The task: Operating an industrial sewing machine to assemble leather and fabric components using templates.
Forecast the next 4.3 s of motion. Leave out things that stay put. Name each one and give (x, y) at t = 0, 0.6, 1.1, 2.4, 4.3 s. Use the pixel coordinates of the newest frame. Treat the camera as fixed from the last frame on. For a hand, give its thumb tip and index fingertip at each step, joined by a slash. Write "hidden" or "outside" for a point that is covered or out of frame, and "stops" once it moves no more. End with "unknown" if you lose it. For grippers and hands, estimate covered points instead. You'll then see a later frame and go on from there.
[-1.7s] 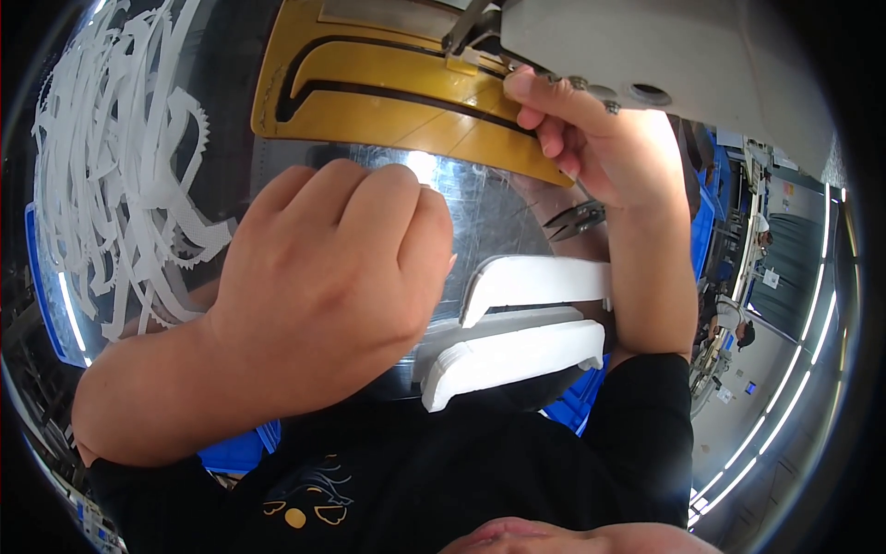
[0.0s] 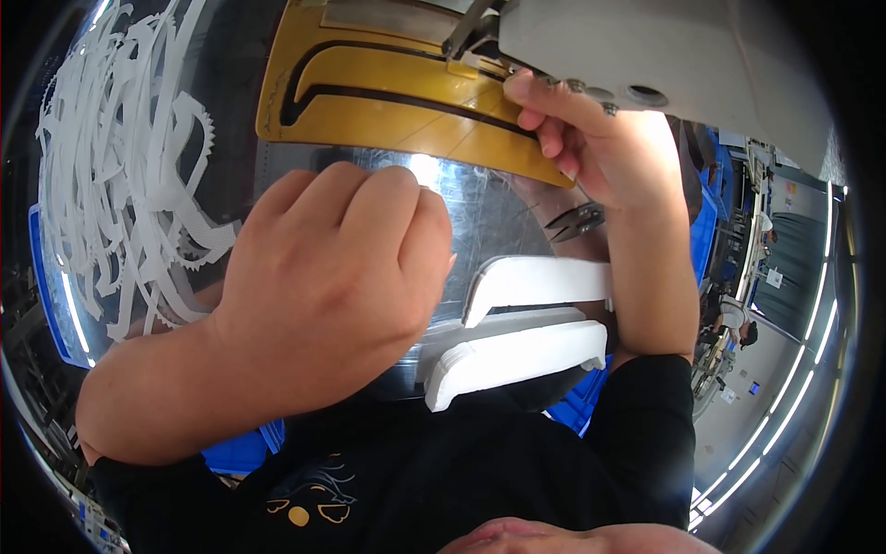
right hand: (508, 81)/(523, 96) (507, 81)/(522, 95) (506, 81)/(519, 92) (513, 87)/(522, 86) (741, 137)/(732, 125)

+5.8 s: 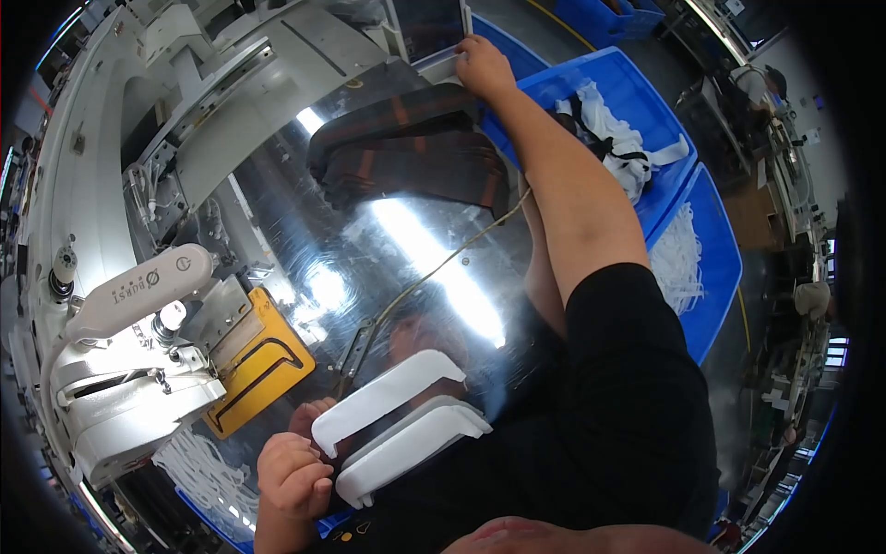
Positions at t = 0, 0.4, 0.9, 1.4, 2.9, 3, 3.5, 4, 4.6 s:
yellow hinged sewing template: (256, 366) (256, 366) (256, 366) (256, 366) (245, 390) (241, 386) (193, 413) (251, 313) (249, 321)
left hand: (336, 478)/(325, 470) (335, 475)/(325, 467) (336, 474)/(325, 466) (352, 483)/(328, 465) (275, 436)/(219, 409) (275, 425)/(224, 396) (279, 399)/(223, 368) stops
right hand: (461, 61)/(456, 48) (466, 57)/(472, 33) (466, 49)/(465, 18) (456, 45)/(461, 7) (481, 24)/outside (481, 22)/outside (481, 23)/outside (490, 19)/(502, 4) (492, 24)/(504, 7)

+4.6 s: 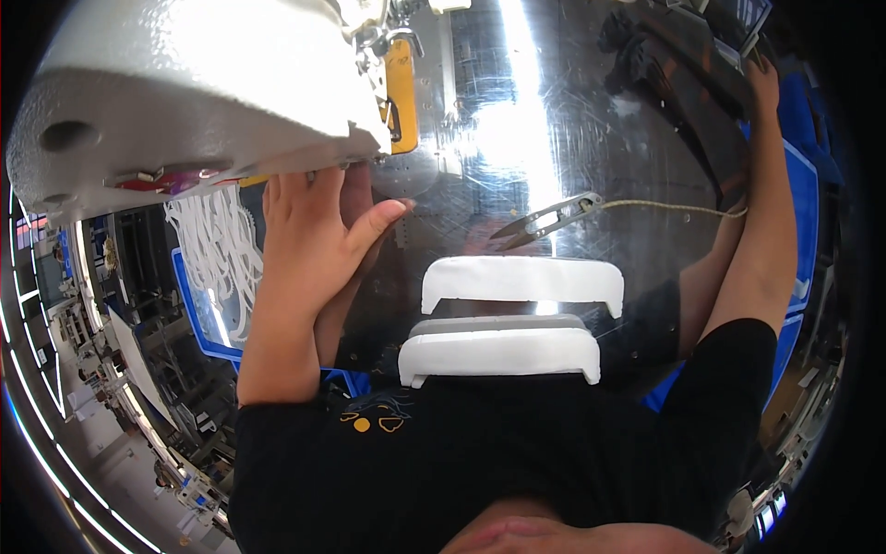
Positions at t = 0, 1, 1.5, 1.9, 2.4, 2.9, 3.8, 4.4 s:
yellow hinged sewing template: (399, 111) (364, 163) (388, 159) (396, 159) (403, 164) (521, 147) (528, 150) (527, 157)
metal thread snips on a cord: (550, 219) (550, 219) (550, 219) (550, 219) (573, 227) (784, 232) hidden hidden
left hand: (391, 207)/(342, 141) (417, 259)/(355, 165) (448, 288)/(412, 178) (456, 295)/(432, 184) (452, 289)/(437, 190) (451, 302)/(445, 208) (453, 292)/(444, 205) (438, 267)/(420, 195)

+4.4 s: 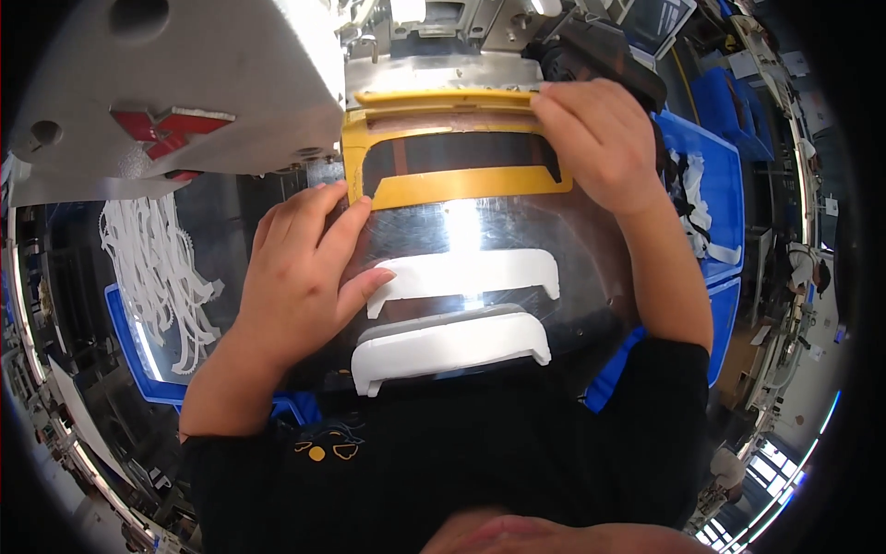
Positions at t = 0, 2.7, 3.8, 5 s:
sewn dark plaid flap: (457, 151) (139, 334) hidden hidden
narrow white notched strip: hidden hidden (262, 277) (454, 146)
left hand: (379, 273)/(358, 203) (119, 325)/(122, 328) (224, 332)/(223, 326) (390, 284)/(368, 210)
right hand: (552, 124)/(540, 99) (751, 348)/(707, 228) (463, 291)/(463, 251) (537, 182)/(550, 191)

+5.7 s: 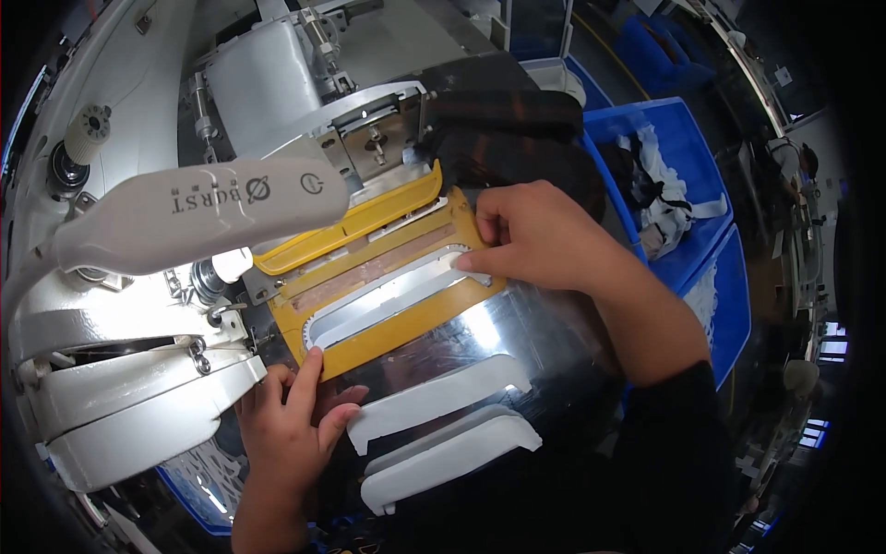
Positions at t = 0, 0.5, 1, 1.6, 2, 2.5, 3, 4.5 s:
white flap-shaped fabric piece: (438, 395) (438, 395) (438, 395) (396, 420) (434, 407) (357, 317) (350, 317) (386, 296)
left hand: (360, 411)/(311, 354) (358, 412)/(308, 360) (364, 417)/(340, 406) (389, 434)/(367, 427) (410, 458)/(400, 425) (401, 442)/(387, 412) (345, 391)/(321, 354) (336, 402)/(313, 364)
right hand: (465, 263)/(505, 248) (474, 267)/(503, 245) (466, 273)/(500, 254) (417, 434)/(399, 411) (454, 400)/(447, 389) (342, 318)/(347, 304) (344, 320)/(351, 304) (498, 282)/(479, 269)

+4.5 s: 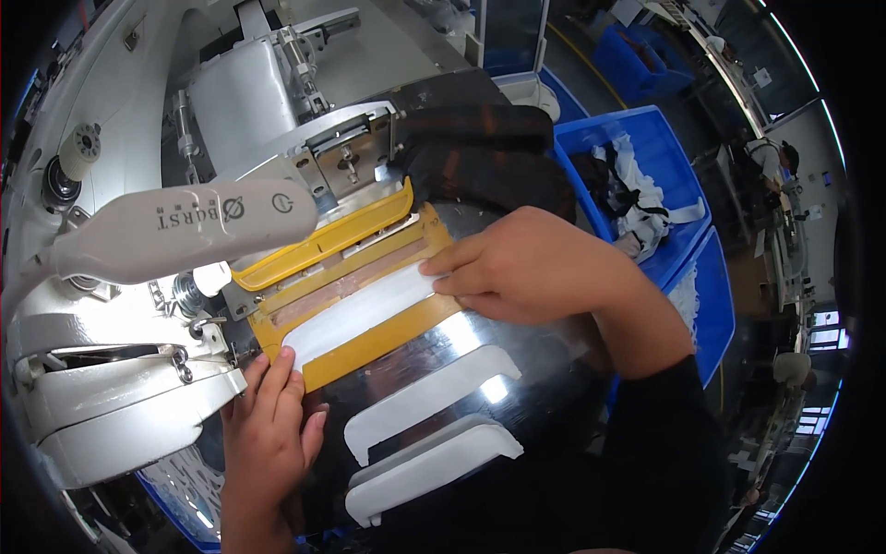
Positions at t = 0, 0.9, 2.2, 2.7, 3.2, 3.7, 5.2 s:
yellow hinged sewing template: (357, 298) (357, 298) (357, 298) (357, 298) (357, 298) (357, 298) (318, 335)
dark plaid fabric piece: hidden (485, 152) (316, 337) (339, 321) (369, 308) (364, 311) hidden
left hand: (317, 416)/(293, 379) (329, 418)/(303, 384) (319, 410)/(303, 373) (320, 408)/(301, 380) (325, 408)/(302, 365) (312, 411)/(297, 373) (359, 438)/(320, 379)
right hand: (472, 294)/(452, 282) (498, 157)/(495, 144) (335, 328)/(344, 311) (365, 314)/(394, 286) (443, 279)/(474, 268) (477, 293)/(454, 282) (428, 358)/(397, 336)

